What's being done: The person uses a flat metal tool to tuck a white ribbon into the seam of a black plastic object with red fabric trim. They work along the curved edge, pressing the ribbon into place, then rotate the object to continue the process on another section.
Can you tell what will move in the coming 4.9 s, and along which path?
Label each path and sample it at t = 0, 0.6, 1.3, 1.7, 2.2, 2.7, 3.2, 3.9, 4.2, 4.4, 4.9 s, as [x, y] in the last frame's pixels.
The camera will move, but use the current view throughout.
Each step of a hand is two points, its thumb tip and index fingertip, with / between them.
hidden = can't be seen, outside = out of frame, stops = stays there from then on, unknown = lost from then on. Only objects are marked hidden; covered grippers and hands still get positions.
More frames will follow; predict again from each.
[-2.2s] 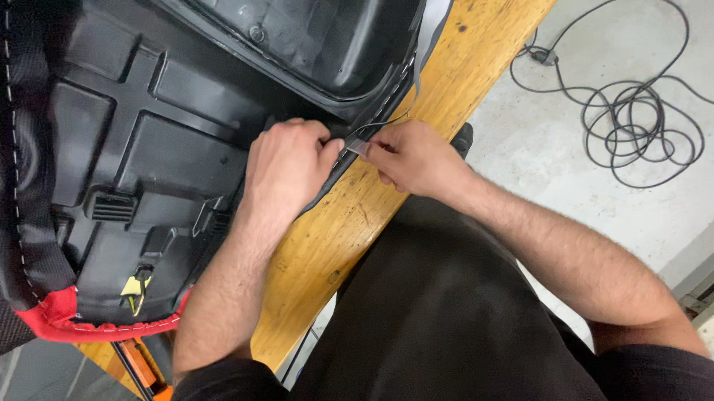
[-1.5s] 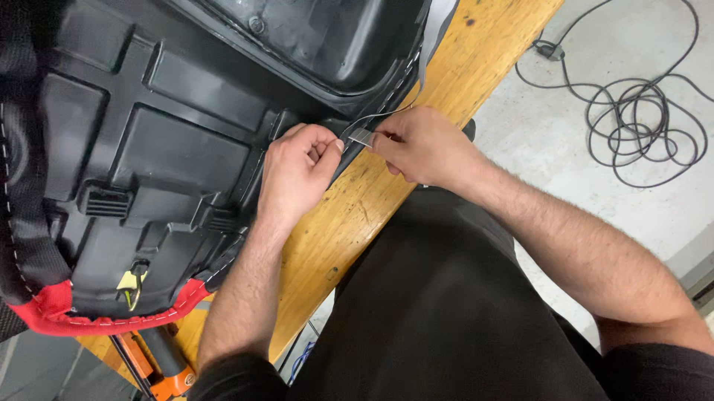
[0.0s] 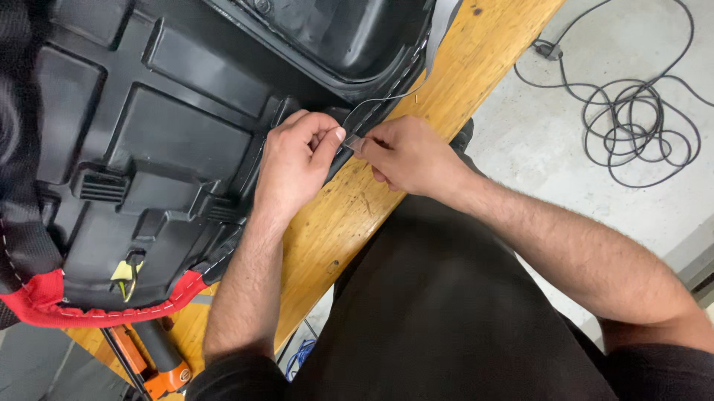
flat metal blade: [355, 143] [351, 146] [346, 151] [342, 155] [337, 161] [330, 170] [323, 175] [349, 177] [363, 184] [369, 188] [350, 188]
white and gray ribbon strip: [390, 98] [384, 97] [381, 88] [377, 87] [373, 84] [371, 80] [368, 88] [352, 96] [350, 99] [353, 95] [341, 126]
left hand: [336, 132]/[337, 136] [337, 133]/[336, 137] [333, 129]/[332, 132] [331, 129]/[330, 133] [326, 128]/[326, 133] [321, 126]/[324, 131] [315, 138]/[310, 134] [306, 171]/[302, 167] [307, 168]/[305, 165] [306, 163]/[307, 160] [312, 159]/[313, 156]
right hand: [364, 146]/[359, 160] [358, 150]/[357, 168] [356, 154]/[354, 172] [352, 158]/[351, 175] [346, 165]/[343, 179] [336, 172]/[338, 191] [331, 176]/[333, 188] [362, 178]/[363, 196] [376, 185]/[377, 200] [379, 193]/[380, 206] [359, 198]/[359, 215]

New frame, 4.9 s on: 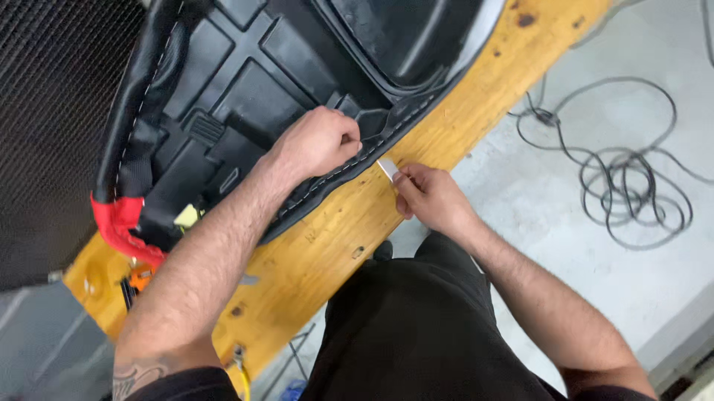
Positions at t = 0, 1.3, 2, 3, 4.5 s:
flat metal blade: [389, 169] [363, 173] [362, 171] [360, 170] [344, 173]
white and gray ribbon strip: [387, 120] [392, 137] [386, 143] stops
left hand: [359, 144]/[359, 144] [357, 150]/[350, 158] stops
right hand: [396, 178]/[393, 195] [372, 180]/[366, 197] [367, 173]/[364, 195] [367, 172]/[358, 191] [353, 175]/[345, 194]

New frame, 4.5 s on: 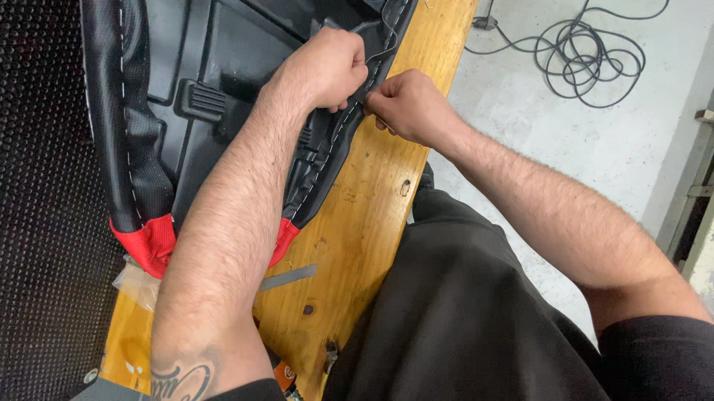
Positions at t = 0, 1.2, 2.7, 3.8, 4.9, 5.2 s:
flat metal blade: [363, 101] [355, 109] [346, 127] [346, 131] stops
white and gray ribbon strip: [392, 46] [390, 42] [391, 38] [380, 74] stops
left hand: [351, 68]/[354, 83] [349, 66]/[354, 83] [348, 64]/[352, 80] [354, 95]/[342, 110] [326, 106]/[316, 118] [331, 105]/[318, 114]
right hand: [373, 100]/[373, 124] [366, 109]/[366, 134] [355, 129]/[358, 150] [361, 131]/[359, 154] [363, 138]/[373, 158] [362, 141]/[365, 159]

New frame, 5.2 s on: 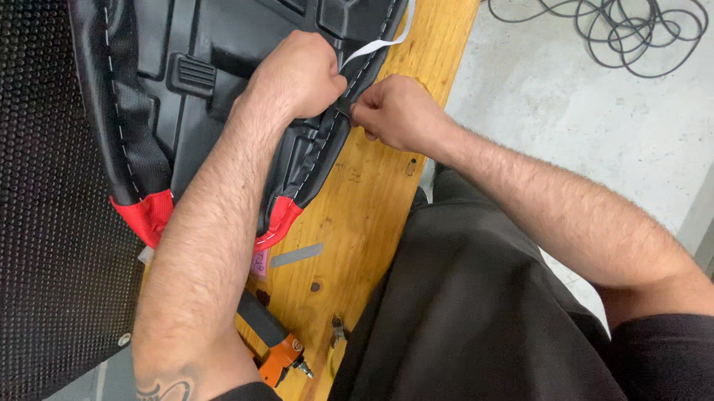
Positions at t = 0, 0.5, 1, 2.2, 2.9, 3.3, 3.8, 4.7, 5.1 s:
flat metal blade: [345, 108] [343, 115] [340, 121] [331, 138] [324, 148] [322, 153] [320, 158] [318, 162] [332, 158]
left hand: [331, 79]/[318, 90] [328, 79]/[312, 90] [329, 78]/[314, 89] [332, 73]/[315, 84] [331, 74]/[312, 81] [336, 70]/[315, 81] [340, 68]/[315, 80] [341, 65]/[328, 80] [309, 115]/[309, 124]
right hand: [360, 116]/[364, 135] [354, 118]/[354, 137] [351, 123]/[356, 142] [343, 139]/[347, 158] [334, 152]/[343, 171] [332, 156]/[346, 175] [329, 161]/[336, 178] [328, 164]/[346, 183] [343, 160]/[350, 176]

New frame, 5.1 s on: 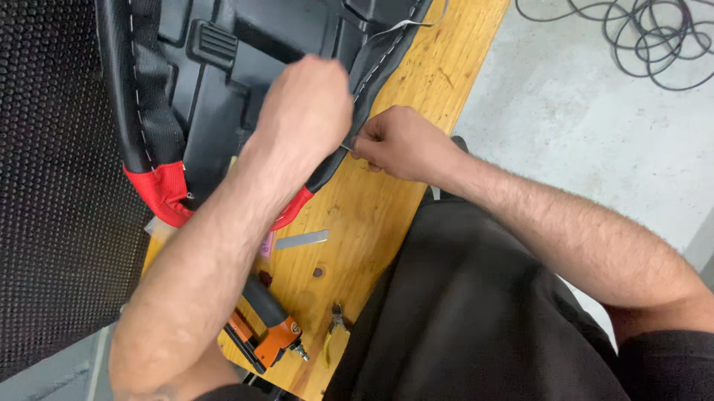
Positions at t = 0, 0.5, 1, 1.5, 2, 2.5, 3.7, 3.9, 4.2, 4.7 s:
black motorcycle seat with red trim: [254, 25] [265, 25] [274, 18] [243, 88] stops
flat metal blade: [348, 144] [360, 138] [364, 139] [371, 137] [362, 145] [351, 146] [337, 150] [334, 153] [332, 156] [328, 165]
white and gray ribbon strip: [406, 23] [406, 23] [406, 23] [413, 32] [392, 86] [390, 88] [381, 91] stops
left hand: [328, 98]/[327, 107] [324, 144]/[306, 154] [334, 145]/[326, 120] [332, 128]/[328, 132] [330, 150]/[325, 146] [319, 133]/[320, 142] [314, 132]/[315, 143] stops
right hand: [358, 147]/[364, 164] [371, 141]/[378, 160] [375, 145]/[382, 161] [382, 145]/[387, 162] [375, 149]/[377, 168] [361, 153]/[368, 168] [349, 156]/[364, 178] [345, 157]/[360, 180] [342, 157]/[357, 181] [339, 166]/[352, 188]

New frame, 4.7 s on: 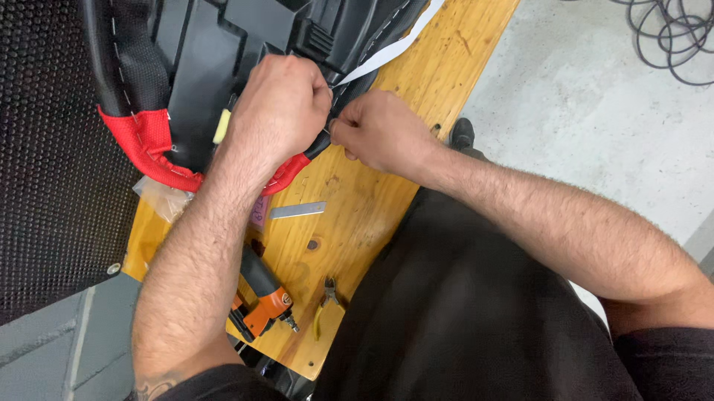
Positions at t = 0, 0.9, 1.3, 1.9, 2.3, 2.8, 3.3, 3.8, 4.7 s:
black motorcycle seat with red trim: [239, 17] [239, 17] [239, 17] [239, 17] [239, 17] [239, 17] [239, 17] [239, 17] [246, 62]
flat metal blade: [328, 128] [317, 142] [308, 149] [307, 151] [306, 152] [307, 153] [297, 152] [301, 153] [306, 156]
white and gray ribbon strip: [390, 51] [389, 51] [388, 51] [389, 51] [387, 51] [390, 51] [386, 53] [384, 65] [373, 84]
left hand: [315, 90]/[318, 104] [317, 84]/[318, 100] [316, 82]/[314, 101] [316, 82]/[318, 96] [318, 85]/[318, 102] [318, 82]/[320, 96] [314, 83]/[315, 99] [313, 100]/[319, 110] [290, 152]/[290, 156]
right hand: [340, 131]/[353, 155] [322, 145]/[337, 168] [317, 150]/[331, 175] [317, 153]/[334, 179] [316, 153]/[334, 174] [314, 152]/[323, 174] [306, 150]/[326, 174] [315, 159]/[322, 178] [309, 165]/[319, 182]

